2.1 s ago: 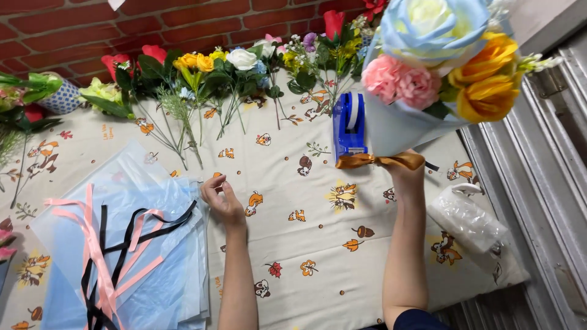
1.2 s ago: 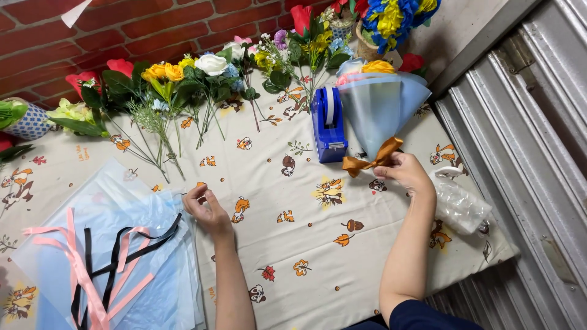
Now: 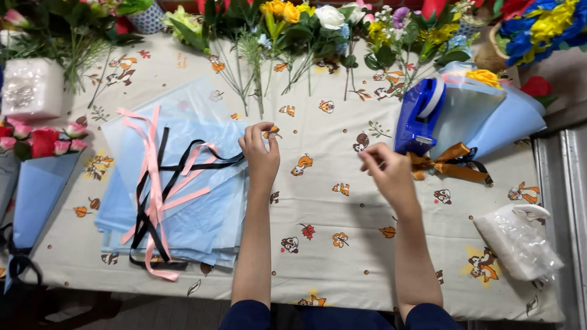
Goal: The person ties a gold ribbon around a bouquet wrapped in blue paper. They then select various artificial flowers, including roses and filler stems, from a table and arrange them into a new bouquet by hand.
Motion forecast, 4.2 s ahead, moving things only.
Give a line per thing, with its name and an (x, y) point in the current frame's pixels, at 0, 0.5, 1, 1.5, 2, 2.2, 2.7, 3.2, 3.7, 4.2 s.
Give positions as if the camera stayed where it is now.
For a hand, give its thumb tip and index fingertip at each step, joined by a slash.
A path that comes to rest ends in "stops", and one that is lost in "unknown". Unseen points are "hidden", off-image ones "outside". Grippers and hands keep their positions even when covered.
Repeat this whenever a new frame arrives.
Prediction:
translucent wrapping sheet: (179, 147) (179, 147) (200, 164) (260, 149) (283, 141) (316, 94) (318, 131) (330, 143) (328, 138) (335, 138)
left hand: (271, 137)/(273, 127) (237, 165)/(237, 149) (232, 158)/(226, 141) (226, 160)/(215, 143) (233, 161)/(215, 143) (234, 165)/(217, 142) (218, 174)/(222, 140) (331, 163)/(329, 146) (326, 162)/(332, 144) (327, 158)/(325, 136)
right hand: (361, 152)/(361, 158) (259, 157)/(265, 148) (257, 158)/(261, 147) (340, 160)/(342, 147) (352, 147)/(355, 137) (391, 122)/(387, 114) (336, 208)/(325, 204) (327, 231)/(323, 212) (337, 163)/(333, 143) (329, 156)/(328, 135)

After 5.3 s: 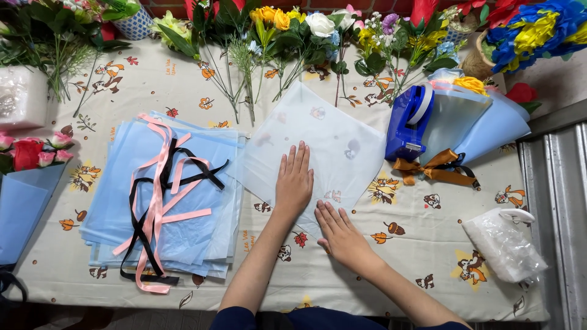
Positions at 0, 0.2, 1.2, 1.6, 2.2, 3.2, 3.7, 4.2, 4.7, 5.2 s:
light blue flower stem with feathery greenery: (246, 62) (246, 62) (246, 62) (246, 62) (246, 62) (246, 62) (249, 57) (241, 40) (288, 33) (342, 40)
red rose stem: (234, 18) (234, 18) (234, 18) (234, 18) (234, 18) (234, 18) (234, 18) outside (235, 15) (239, 17)
left hand: (311, 170)/(308, 148) (312, 171)/(308, 147) (315, 181)/(314, 158) (321, 183)/(318, 161) (313, 144)/(313, 151) (257, 117)/(241, 110) (263, 109)/(269, 107) (270, 112)/(276, 114) (298, 119)/(303, 123) (317, 130)/(320, 130)
right hand: (317, 240)/(316, 211) (319, 251)/(318, 222) (298, 188)/(297, 179) (309, 122)/(308, 107) (309, 119)/(308, 103) (307, 117)/(306, 103) (307, 118)/(305, 104) (306, 118)/(304, 104) (317, 106)/(308, 100) (321, 113)/(318, 106)

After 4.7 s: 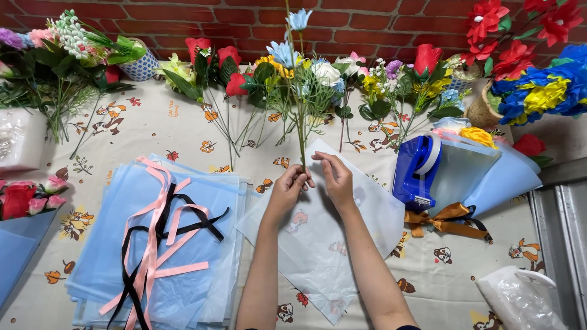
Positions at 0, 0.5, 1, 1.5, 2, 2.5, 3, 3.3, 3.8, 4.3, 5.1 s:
light blue flower stem with feathery greenery: (296, 87) (350, 93) (372, 95) (343, 103) (284, 98) (265, 96) (257, 101) (299, 93) (332, 98) (326, 105) (334, 109)
red rose stem: (246, 89) (256, 130) (256, 130) (256, 130) (256, 130) (246, 153) (371, 99) (385, 105) (379, 95) (361, 92) (365, 79)
left hand: (306, 173)/(310, 177) (324, 184)/(327, 182) (304, 167)/(310, 167) (319, 177)/(322, 181) (307, 170)/(316, 174) (301, 168)/(308, 172) (301, 169)/(307, 172) (312, 172)/(319, 170) (320, 178)/(324, 175) (318, 179)/(324, 180) (330, 184)/(334, 190)
right hand: (325, 160)/(315, 153) (328, 165)/(325, 157) (338, 159)/(334, 154) (318, 166)/(315, 159) (329, 160)/(322, 149) (320, 142)/(317, 144) (334, 153)/(337, 148) (331, 159)/(335, 159) (324, 163)/(329, 162) (322, 167)/(328, 165) (329, 161)/(329, 156)

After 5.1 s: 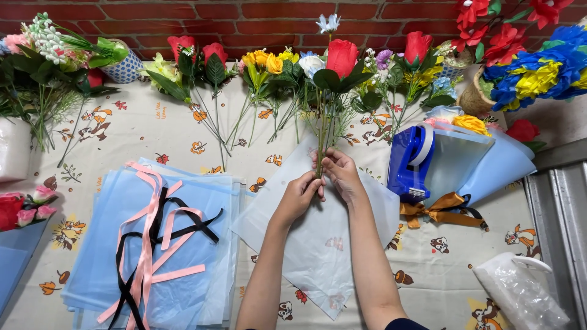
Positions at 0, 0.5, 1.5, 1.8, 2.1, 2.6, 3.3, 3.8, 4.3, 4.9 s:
light blue flower stem with feathery greenery: (324, 103) (307, 102) (306, 106) (299, 107) (249, 107) (245, 109) (239, 108) (196, 130) (169, 144) (196, 127)
red rose stem: (338, 75) (318, 82) (315, 83) (304, 82) (240, 82) (234, 87) (230, 88) (173, 111) (143, 130) (171, 104)
yellow rose stem: (262, 72) (262, 72) (262, 72) (262, 72) (262, 72) (262, 72) (262, 72) (262, 72) (262, 72) (250, 61)
left hand: (322, 180)/(326, 185) (323, 184)/(326, 185) (306, 167)/(313, 167) (301, 166)/(309, 173) (280, 163)/(290, 170) (276, 162)/(287, 169) (275, 162)/(285, 169) (252, 168)/(264, 169) (237, 168)/(248, 167) (243, 163)/(255, 164)
right hand: (320, 157)/(320, 152) (316, 162)/(317, 160) (304, 161)/(307, 158) (308, 159)/(306, 155) (327, 148)/(320, 145) (329, 148)/(323, 143) (328, 147)/(322, 143) (328, 148)/(322, 143) (270, 147)/(264, 143) (250, 119)/(252, 117)

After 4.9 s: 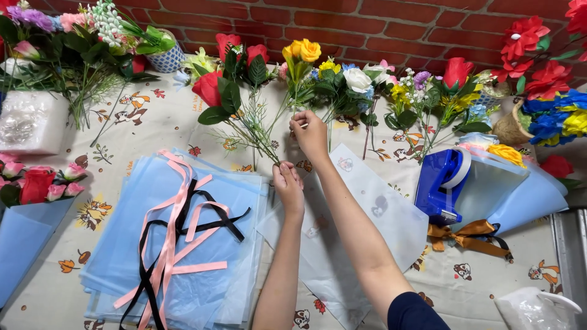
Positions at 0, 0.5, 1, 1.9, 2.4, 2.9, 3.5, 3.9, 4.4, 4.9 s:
light blue flower stem with feathery greenery: (240, 124) (278, 106) (319, 101) (334, 109) (343, 113) (339, 114) (388, 117) (365, 123) (373, 119) (371, 118)
red rose stem: (220, 99) (279, 81) (339, 79) (349, 69) (349, 83) (347, 82) (423, 84) (391, 88) (399, 91) (400, 90)
yellow rose stem: (300, 66) (355, 96) (361, 109) (350, 94) (324, 92) (325, 94) (415, 99) (385, 107) (397, 109) (395, 107)
pink carnation stem: (284, 73) (284, 73) (284, 73) (284, 73) (284, 73) (284, 73) (284, 73) (284, 73) (284, 73) (300, 73)
left hand: (280, 165)/(292, 168) (307, 165)/(317, 171) (325, 175)/(331, 182) (336, 177)/(341, 189) (340, 178)/(344, 190) (340, 179)/(345, 190) (337, 178)/(335, 171) (308, 161)/(310, 159) (272, 133)/(268, 132) (271, 126)/(272, 127)
right hand: (293, 123)/(294, 121) (332, 160)/(335, 160) (340, 165)/(344, 167) (340, 166)/(366, 154) (337, 166)/(337, 161) (335, 173)/(339, 164) (358, 160)/(357, 156) (341, 169)/(339, 165) stops

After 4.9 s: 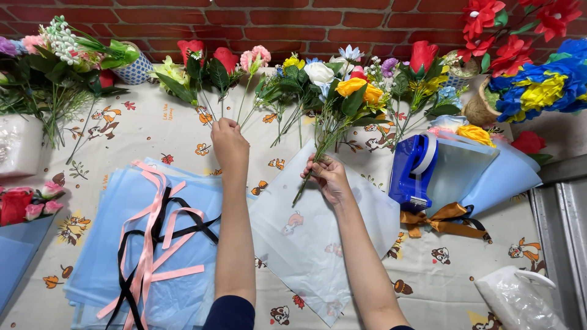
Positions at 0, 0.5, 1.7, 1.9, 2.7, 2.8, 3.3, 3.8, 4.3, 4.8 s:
light blue flower stem with feathery greenery: (333, 110) (329, 109) (320, 113) (321, 113) (309, 105) (307, 106) (280, 109) (251, 111) (268, 105) (256, 109)
red rose stem: (357, 80) (352, 79) (338, 74) (338, 72) (328, 73) (324, 75) (282, 73) (243, 75) (262, 79) (247, 77)
yellow rose stem: (356, 97) (351, 96) (331, 87) (332, 86) (309, 88) (305, 93) (265, 95) (231, 97) (230, 93) (216, 94)
pink carnation stem: (253, 72) (260, 99) (257, 85) (257, 85) (257, 85) (257, 85) (257, 85) hidden hidden hidden
left hand: (234, 128)/(235, 128) (264, 160)/(264, 151) (244, 144)/(241, 136) (248, 146)/(242, 139) (302, 169)/(311, 164) (301, 169)/(309, 165) (288, 169)/(297, 175) (272, 167)/(280, 173) (276, 166)/(285, 173) (269, 165)/(278, 171)
right hand: (311, 163)/(310, 158) (311, 161)/(309, 157) (306, 160)/(304, 154) (306, 160)/(304, 154) (301, 162)/(303, 157) (297, 163)/(300, 158) (301, 162)/(298, 152) (321, 151)/(316, 147) (301, 156)/(294, 150) (296, 134)/(291, 133)

